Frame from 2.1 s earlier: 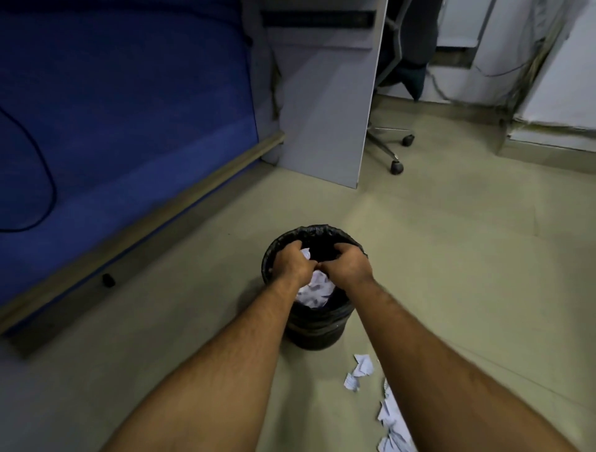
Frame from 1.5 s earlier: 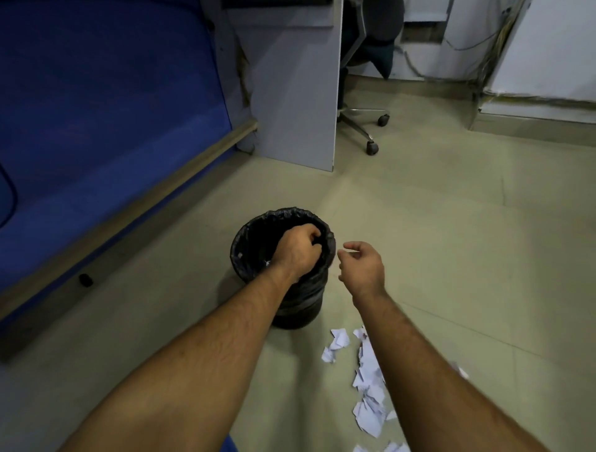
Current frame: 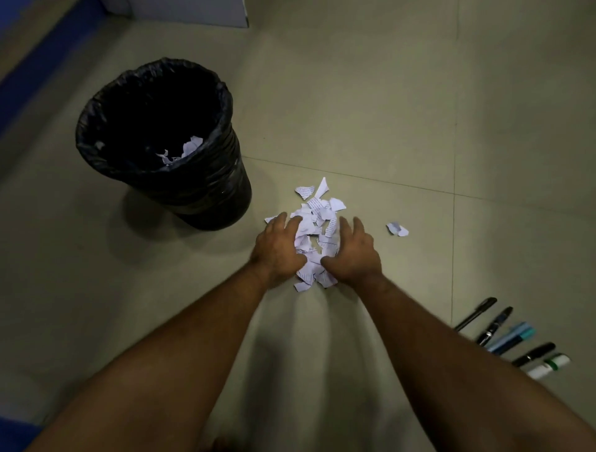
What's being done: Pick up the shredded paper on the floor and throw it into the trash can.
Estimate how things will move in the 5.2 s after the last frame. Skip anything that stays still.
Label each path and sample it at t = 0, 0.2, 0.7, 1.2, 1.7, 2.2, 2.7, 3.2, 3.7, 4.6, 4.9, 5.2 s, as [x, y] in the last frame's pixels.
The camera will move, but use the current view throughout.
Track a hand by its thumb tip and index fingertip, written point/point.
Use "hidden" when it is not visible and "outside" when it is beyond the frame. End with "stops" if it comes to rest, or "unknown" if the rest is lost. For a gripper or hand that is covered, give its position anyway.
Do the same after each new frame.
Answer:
bunch of white paper scraps: [314, 253] [312, 262] [316, 267] [315, 233] [234, 113] [178, 136] [171, 153] stops
bunch of white paper scraps: [319, 207] [319, 207] [319, 207] hidden hidden hidden hidden [327, 245] [317, 250] [317, 254] [320, 259] [316, 262]
left hand: [303, 256]/[297, 216] [306, 290]/[309, 235] [304, 270]/[303, 270] [301, 230]/[296, 241] [195, 97]/[183, 116] [131, 118]/[134, 97] [215, 85]/[218, 73] [319, 226]/[317, 204] [321, 205]/[311, 179] [318, 275]/[311, 228] [315, 273]/[313, 259] [308, 270]/[306, 271]
right hand: [323, 259]/[343, 220] [314, 287]/[324, 239] [322, 276]/[321, 272] [328, 242]/[327, 248] [225, 106]/[235, 127] [146, 114]/[171, 96] [260, 86]/[260, 85] [355, 243]/[385, 228] [335, 247]/[351, 229] [333, 245]/[330, 229] [325, 275]/[327, 260] [330, 274]/[328, 274]

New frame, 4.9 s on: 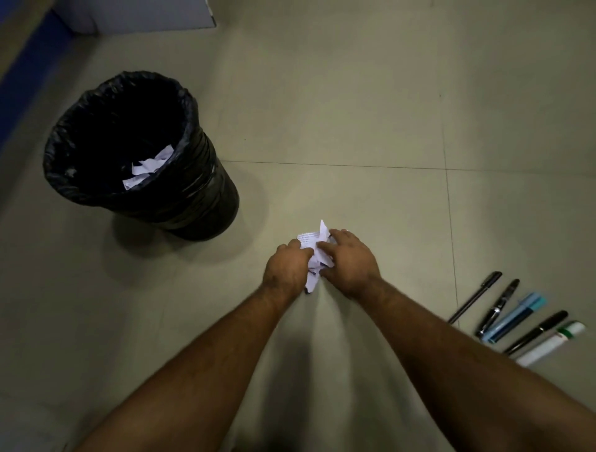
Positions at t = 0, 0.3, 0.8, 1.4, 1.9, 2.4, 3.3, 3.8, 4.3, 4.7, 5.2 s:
bunch of white paper scraps: [317, 254] [313, 258] [303, 239] [132, 100] [148, 167] stops
bunch of white paper scraps: hidden hidden hidden [313, 277] [313, 277] [313, 277] [316, 250] [322, 247] [342, 252] [348, 255] [350, 259]
left hand: [312, 271]/[308, 256] [304, 268]/[302, 269] [296, 238]/[297, 241] [97, 109]/[94, 115] [99, 121]/[110, 107] [268, 178]/[270, 174] [310, 262]/[308, 245] [301, 258]/[305, 259] [296, 260]/[301, 263] [333, 280]/[327, 267] [343, 283]/[338, 269]
right hand: [321, 271]/[323, 255] [326, 270]/[325, 270] [312, 244]/[309, 238] [128, 102]/[113, 92] [129, 108]/[129, 100] [292, 172]/[290, 174] [319, 263]/[316, 235] [331, 253]/[329, 253] [356, 258]/[347, 267] [364, 258]/[354, 257] [366, 262]/[360, 255]

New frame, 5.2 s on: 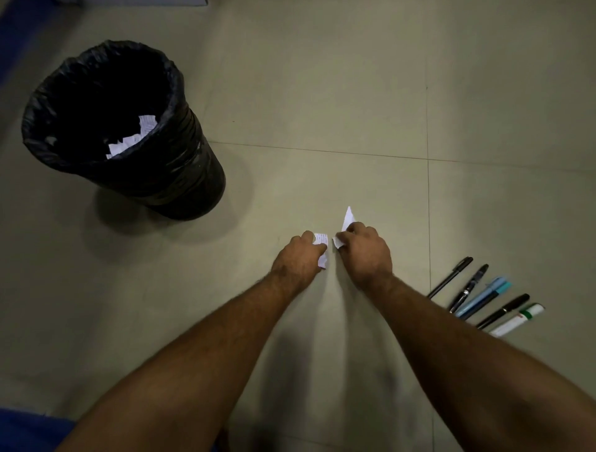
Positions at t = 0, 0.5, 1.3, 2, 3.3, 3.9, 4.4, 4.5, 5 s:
black lined trash can: [125, 130] [125, 130] [125, 130] [125, 130] [125, 130] [106, 132] [44, 138] [13, 143] outside
bunch of white paper scraps: [332, 241] [325, 246] [144, 66] [103, 130] hidden hidden hidden hidden hidden
left hand: [324, 264]/[320, 251] [313, 257]/[315, 261] [129, 89]/[136, 86] [204, 145]/[213, 136] [248, 218]/[245, 223] [106, 181]/[69, 177] [46, 170]/[25, 174] [16, 168]/outside outside
right hand: [347, 244]/[342, 238] [340, 243]/[330, 240] [132, 50]/[125, 50] [233, 115]/[233, 110] [261, 197]/[259, 198] [118, 129]/[119, 120] [59, 147]/[53, 138] [26, 157]/[14, 140] outside

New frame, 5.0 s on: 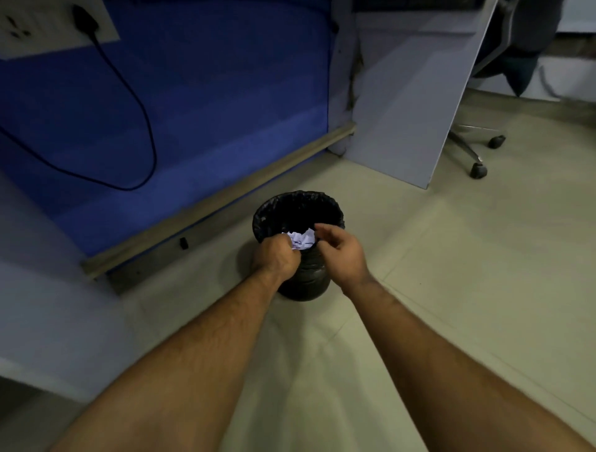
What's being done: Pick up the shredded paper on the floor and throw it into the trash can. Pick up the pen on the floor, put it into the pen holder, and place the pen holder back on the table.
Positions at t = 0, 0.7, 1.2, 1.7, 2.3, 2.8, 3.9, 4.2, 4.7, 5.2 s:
black lined trash can: [300, 244] [287, 179] [287, 179] [287, 179] [287, 179] [287, 179] hidden hidden hidden hidden
left hand: [295, 248]/[293, 248] outside outside outside outside outside outside outside outside outside
right hand: [318, 246]/[314, 228] outside outside outside outside unknown

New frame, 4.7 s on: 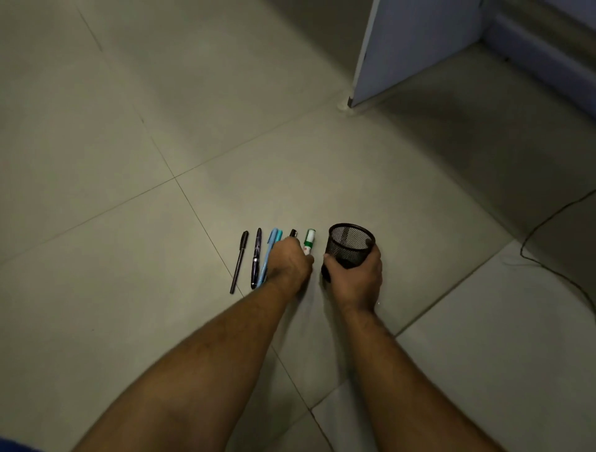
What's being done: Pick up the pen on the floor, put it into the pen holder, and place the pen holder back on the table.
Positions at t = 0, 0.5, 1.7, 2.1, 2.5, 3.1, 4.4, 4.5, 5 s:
black mesh pen holder: [348, 249] [337, 240] [326, 245] [332, 239] [333, 235] [321, 237] [337, 221] [337, 220] [322, 225]
white marker with green bands: [308, 244] [312, 201] [327, 226] [331, 223] [334, 218] [323, 216] [339, 202] [339, 201] [324, 204]
thick black pen: [292, 234] hidden [292, 247] [289, 223] [308, 200] [310, 231] hidden hidden [309, 218]
dark pen with turquoise cap: [278, 237] [278, 237] [278, 237] [276, 243] [273, 248] [268, 257] [316, 202] [323, 214] [302, 218]
light blue pen: [268, 252] [268, 252] [268, 252] [267, 254] [265, 257] [262, 261] hidden hidden [279, 246]
black pen with silver markings: [256, 258] [256, 258] [256, 258] hidden hidden hidden hidden hidden [271, 247]
left hand: [311, 254]/[301, 254] [319, 200]/[314, 203] [283, 254]/[278, 251] [297, 221]/[288, 226] [303, 190]/[303, 198] [270, 238]/[266, 242] [324, 216]/[320, 216] [323, 218]/[320, 214] [270, 252]/[261, 253]
right hand: [327, 254]/[369, 243] [317, 254]/[353, 231] [306, 260]/[335, 229] [311, 255]/[343, 227] [311, 251]/[348, 225] [300, 251]/[333, 226] [315, 231]/[351, 215] [316, 228]/[352, 214] [299, 238]/[337, 216]

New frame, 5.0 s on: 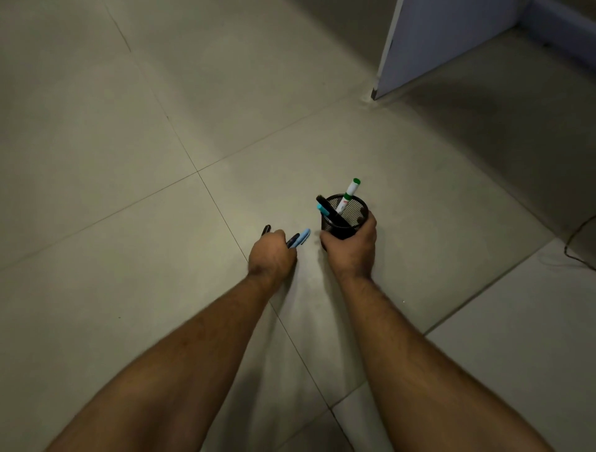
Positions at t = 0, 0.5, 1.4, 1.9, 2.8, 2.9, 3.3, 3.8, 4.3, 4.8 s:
black mesh pen holder: [345, 218] [340, 220] [351, 216] [350, 218] [354, 211] [353, 212] [335, 216] [338, 218] [346, 194] [397, 126]
white marker with green bands: [347, 197] [343, 198] [350, 192] [352, 195] [358, 186] [357, 187] [336, 191] [339, 194] [353, 163] [404, 66]
thick black pen: [332, 211] [327, 212] [334, 211] [338, 210] [342, 207] [338, 202] [319, 207] [322, 209] [329, 182] [361, 107]
dark pen with turquoise cap: [324, 211] [321, 213] [326, 210] [329, 209] [334, 204] [330, 202] [310, 208] [313, 210] [320, 186] [345, 121]
light blue pen: [301, 239] [298, 259] [298, 259] [301, 259] [351, 194] [346, 195] [325, 202] [328, 205] [340, 170] [401, 38]
black pen with silver markings: [292, 240] [288, 247] [336, 219] [333, 215] [335, 211] [335, 210] [317, 216] [320, 218] [326, 193] [362, 114]
thin black capped pen: [266, 230] [266, 230] [266, 230] [266, 230] [266, 230] [267, 232] [269, 238] [299, 161] [331, 155] [283, 80]
left hand: [291, 246]/[281, 246] [297, 230]/[289, 236] [348, 216]/[340, 215] [308, 237]/[295, 239] [336, 182]/[326, 180] [302, 185]/[296, 188] [263, 248]/[257, 246] [297, 158]/[294, 159] [301, 155]/[310, 154] [272, 106]/[292, 96]
right hand: [321, 231]/[361, 210] [319, 232]/[358, 210] [328, 228]/[366, 207] [329, 230]/[367, 208] [332, 221]/[376, 204] [332, 224]/[374, 204] [314, 226]/[351, 205] [316, 230]/[356, 209] [322, 208]/[368, 183] [351, 143]/[426, 103]

